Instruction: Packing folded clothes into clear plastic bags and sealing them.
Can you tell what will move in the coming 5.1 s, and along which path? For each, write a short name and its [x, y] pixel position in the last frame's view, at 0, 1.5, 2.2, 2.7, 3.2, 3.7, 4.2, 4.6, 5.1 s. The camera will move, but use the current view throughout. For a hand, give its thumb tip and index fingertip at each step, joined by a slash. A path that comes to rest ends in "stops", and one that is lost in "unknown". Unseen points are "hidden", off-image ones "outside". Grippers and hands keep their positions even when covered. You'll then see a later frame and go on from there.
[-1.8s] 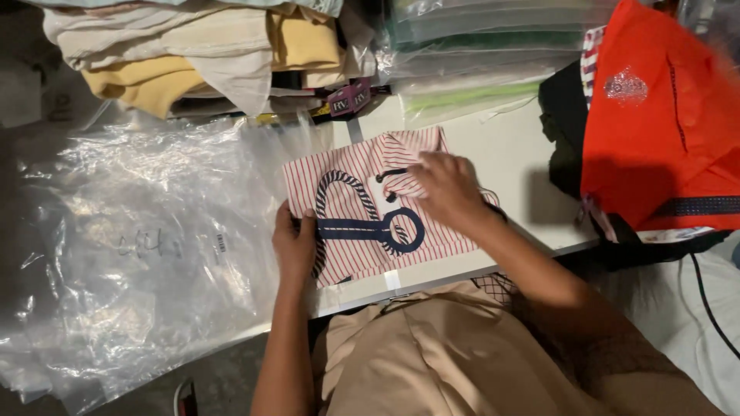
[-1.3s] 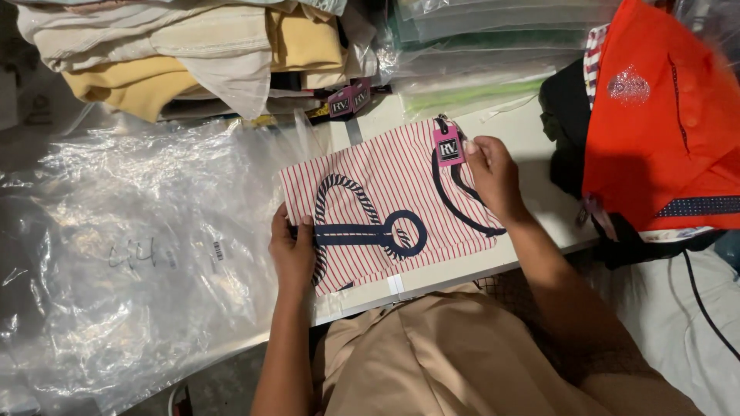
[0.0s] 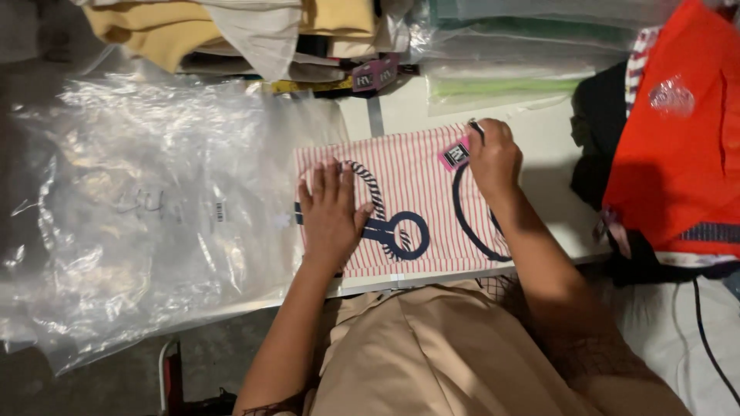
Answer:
red-and-white striped shirt with navy anchor print: [399, 206] [480, 190] stops
clear plastic bag: [237, 194] [237, 194] [246, 219] [247, 218] [257, 214] [282, 201] [285, 206] [285, 206] [287, 195]
left hand: [370, 203]/[344, 165] [331, 212]/[306, 186] [314, 207]/[311, 199] [245, 195]/[249, 190] [234, 190]/[239, 181] [259, 175]/[253, 160] [318, 212]/[277, 181] [331, 198]/[291, 166] [301, 191]/[289, 170]
right hand: [471, 130]/[480, 125] [397, 199]/[395, 189] [335, 230]/[323, 212] [329, 213]/[331, 193] [322, 241]/[330, 214] [335, 275]/[337, 260] [395, 214]/[389, 212] [360, 275]/[348, 258] [375, 212]/[387, 176]

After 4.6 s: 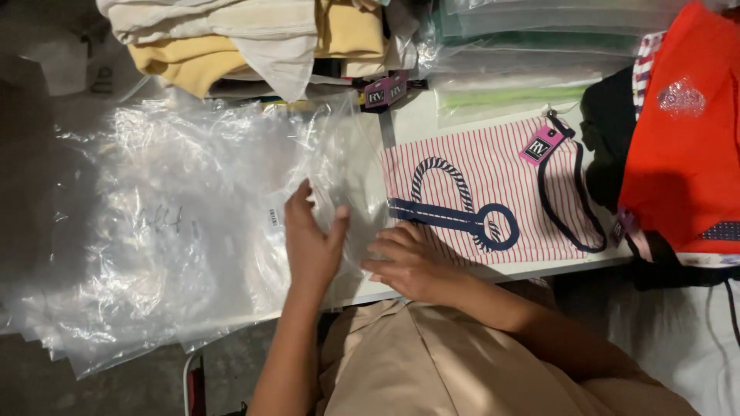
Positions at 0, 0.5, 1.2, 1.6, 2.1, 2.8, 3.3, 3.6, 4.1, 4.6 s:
red-and-white striped shirt with navy anchor print: [490, 194] [490, 194] [520, 199] [501, 205] [472, 205] [430, 204] [417, 216] [417, 216] [417, 216] [438, 208]
clear plastic bag: [301, 214] [302, 203] [347, 230] [326, 227] [328, 215] [315, 207] [299, 209] [305, 204] [310, 205] [336, 193]
left hand: [344, 206]/[305, 177] [315, 200]/[303, 180] [440, 226]/[435, 190] [414, 212]/[412, 190] [431, 220]/[430, 192] [423, 245]/[418, 210] [395, 266]/[385, 237] [395, 266]/[387, 243] [394, 270]/[392, 247] [395, 274]/[391, 243]
right hand: [375, 281]/[362, 264] [387, 219]/[398, 184] [482, 221]/[469, 178] [453, 235]/[435, 207] [404, 206]/[390, 206] [356, 172]/[345, 159] [373, 133]/[393, 99] [399, 130]/[404, 115] [402, 115]/[398, 108] [411, 194]/[421, 192]

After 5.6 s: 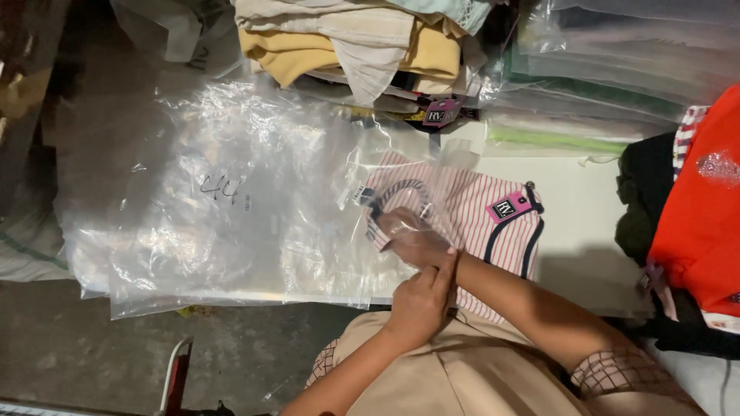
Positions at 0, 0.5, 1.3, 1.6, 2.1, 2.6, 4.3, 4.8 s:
red-and-white striped shirt with navy anchor print: [453, 228] [409, 227] [451, 234] [450, 231] [456, 227] [443, 228] [428, 234] [444, 231]
clear plastic bag: [376, 202] [365, 211] [407, 203] [406, 203] [410, 200] [412, 198] [421, 215] [429, 217]
left hand: [450, 288]/[451, 249] [443, 316]/[458, 274] [428, 300]/[433, 274] [429, 305]/[436, 279] [425, 293]/[430, 271] [418, 300]/[418, 277] [415, 337]/[428, 316] [360, 237]/[348, 222]
right hand: [388, 245]/[378, 222] [394, 205]/[387, 182] [433, 184]/[435, 167] [440, 177]/[435, 167] [440, 172]/[457, 162] [413, 215]/[436, 181] [428, 160]/[421, 144] [423, 177]/[469, 127]

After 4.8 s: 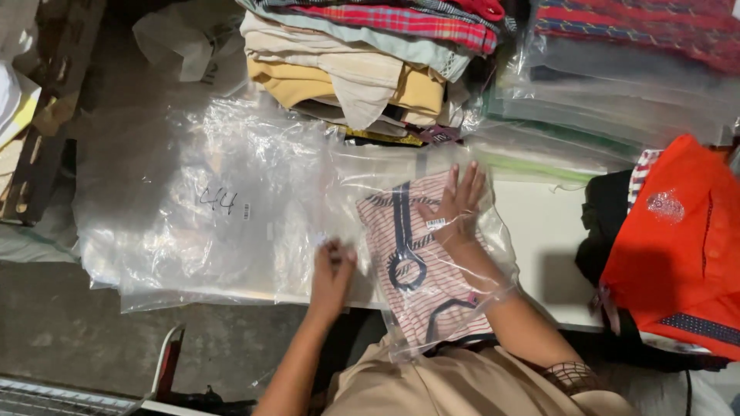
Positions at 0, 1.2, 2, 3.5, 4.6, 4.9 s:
red-and-white striped shirt with navy anchor print: [430, 260] [434, 258] [433, 254] [428, 230] [454, 255] [452, 258]
clear plastic bag: [419, 245] [427, 242] [428, 239] [420, 232] [448, 254] [449, 254]
left hand: [355, 261]/[345, 246] [361, 236]/[348, 215] [361, 239]/[354, 206] [417, 336]/[422, 319] [405, 344]/[412, 316] [422, 360]/[418, 327]
right hand: [416, 206]/[458, 165] [430, 189]/[452, 160] [421, 177]/[450, 149] [418, 266]/[428, 230] [477, 299]/[502, 264] [483, 283]/[512, 251]

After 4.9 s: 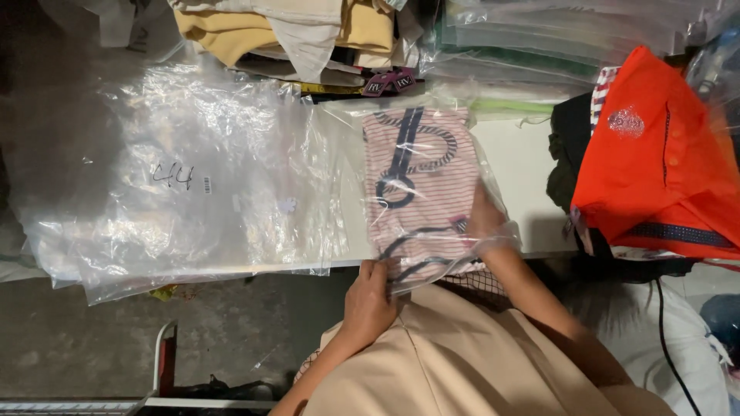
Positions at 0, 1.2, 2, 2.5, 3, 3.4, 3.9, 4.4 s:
red-and-white striped shirt with navy anchor print: [422, 196] [422, 200] [414, 204] [421, 207] [421, 207] [429, 203] [435, 193] [410, 178]
clear plastic bag: [416, 191] [419, 200] [417, 210] [421, 209] [421, 209] [426, 207] [433, 197] [412, 181]
left hand: [398, 295]/[390, 264] [391, 315]/[400, 287] [382, 222]/[375, 200] [402, 183]/[377, 146] [398, 173]/[376, 137] [381, 154]/[362, 127] [364, 136]/[363, 125] [400, 217]/[380, 185]
right hand: [453, 213]/[478, 176] [388, 154]/[391, 142] [451, 218]/[443, 208] [398, 161]/[414, 121] [420, 147]/[442, 117] [464, 134]/[493, 120] [486, 134]/[494, 137] [476, 199]/[504, 178]

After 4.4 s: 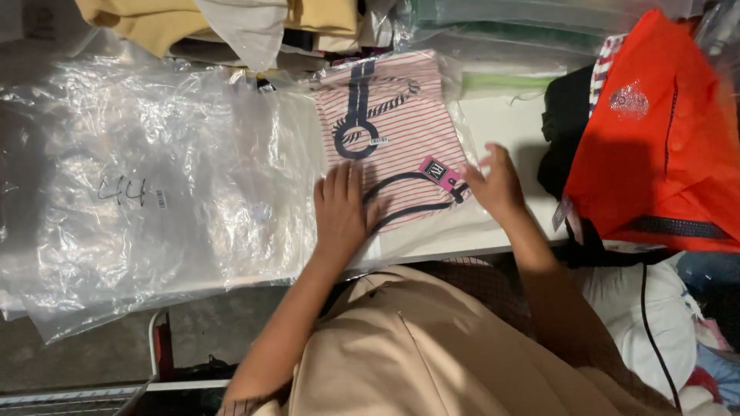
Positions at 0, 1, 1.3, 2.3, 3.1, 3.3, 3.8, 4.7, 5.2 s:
left hand: [380, 197]/[355, 162] [408, 263]/[409, 248] [393, 258]/[396, 240] [451, 228]/[446, 228] [461, 229]/[450, 228] [459, 230]/[452, 226] [445, 232]/[439, 228] [449, 233]/[443, 231] [457, 235]/[449, 232]
right hand: [462, 167]/[491, 142] [481, 239]/[475, 226] [476, 231]/[478, 226] [472, 222]/[475, 220] [469, 230]/[469, 226] stops

